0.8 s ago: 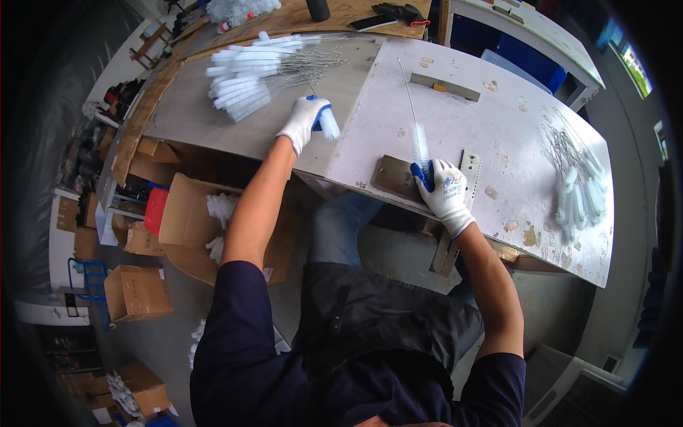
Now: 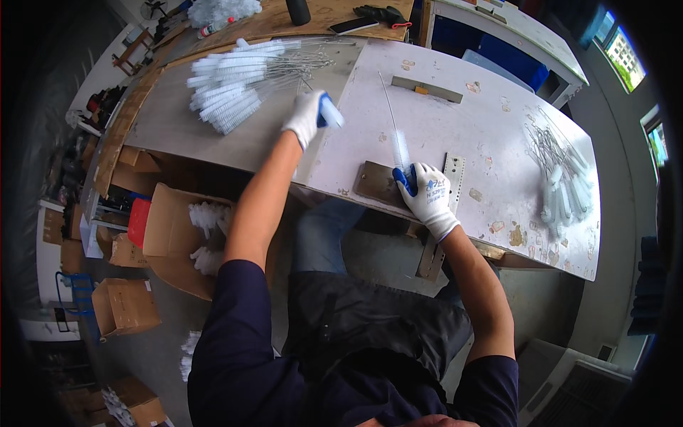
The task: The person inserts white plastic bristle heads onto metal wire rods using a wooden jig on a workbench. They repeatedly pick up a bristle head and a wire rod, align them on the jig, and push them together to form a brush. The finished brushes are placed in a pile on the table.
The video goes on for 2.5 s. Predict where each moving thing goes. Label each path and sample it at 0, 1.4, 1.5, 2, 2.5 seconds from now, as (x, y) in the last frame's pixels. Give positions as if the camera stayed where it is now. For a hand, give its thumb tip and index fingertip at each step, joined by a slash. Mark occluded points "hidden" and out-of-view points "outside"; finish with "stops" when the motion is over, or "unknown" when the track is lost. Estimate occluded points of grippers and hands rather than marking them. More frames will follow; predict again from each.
small bunch of white bristle brushes: (329, 110) (266, 149) (266, 149) (266, 149) hidden
left hand: (322, 89)/(328, 96) (262, 70)/(262, 63) (252, 62)/(252, 54) (243, 115)/(239, 107) (284, 106)/(283, 100)

